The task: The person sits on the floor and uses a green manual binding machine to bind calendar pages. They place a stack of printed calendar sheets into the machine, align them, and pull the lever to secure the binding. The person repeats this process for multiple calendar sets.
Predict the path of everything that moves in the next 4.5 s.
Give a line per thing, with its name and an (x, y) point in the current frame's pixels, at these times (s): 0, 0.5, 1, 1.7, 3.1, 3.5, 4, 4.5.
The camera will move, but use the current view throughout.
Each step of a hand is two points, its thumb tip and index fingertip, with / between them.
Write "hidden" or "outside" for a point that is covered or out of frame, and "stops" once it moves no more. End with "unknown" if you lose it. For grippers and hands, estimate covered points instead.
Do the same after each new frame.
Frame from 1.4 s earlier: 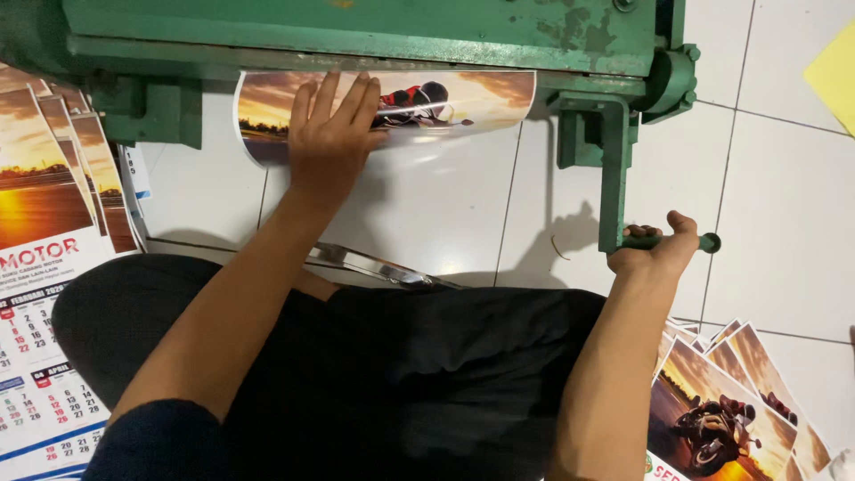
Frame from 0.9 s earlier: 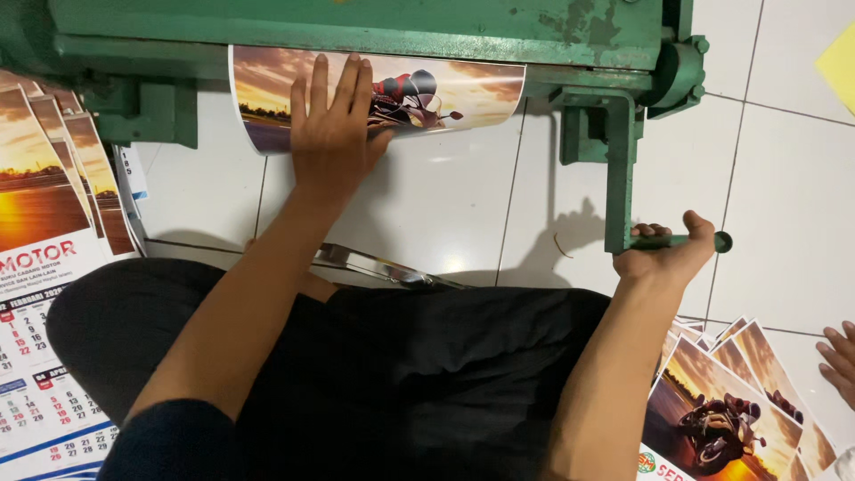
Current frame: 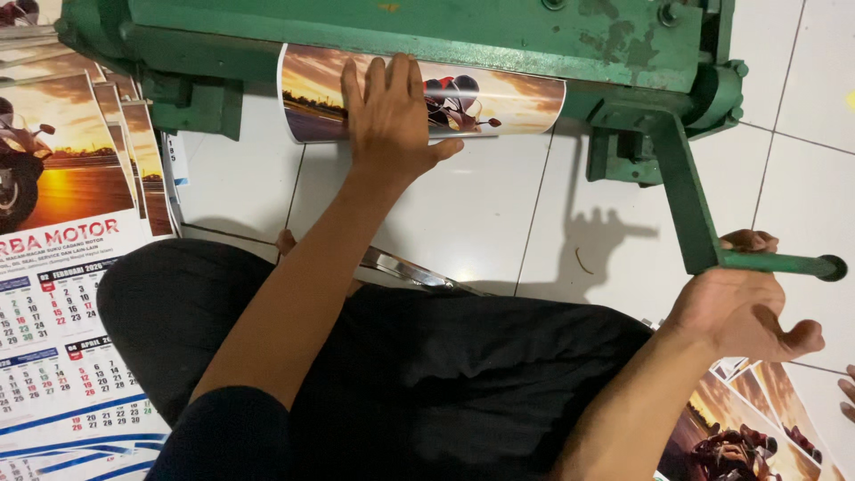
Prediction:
green binding machine lever: (688, 207) (651, 204) (655, 202) (664, 202) (661, 205) (683, 198) (705, 190) (697, 192)
left hand: (471, 146)/(408, 77) (467, 155)/(407, 66) (481, 94)/(405, 64) (463, 71)/(381, 21) (464, 65)/(383, 18) (459, 63)/(382, 18) (461, 58)/(384, 15) (465, 59)/(385, 12)
right hand: (810, 329)/(774, 294) (746, 262)/(714, 261) (756, 267)/(711, 266) (786, 302)/(739, 270) (772, 293)/(737, 269) (808, 326)/(762, 316) (816, 320)/(843, 253) (812, 272)/(763, 249)

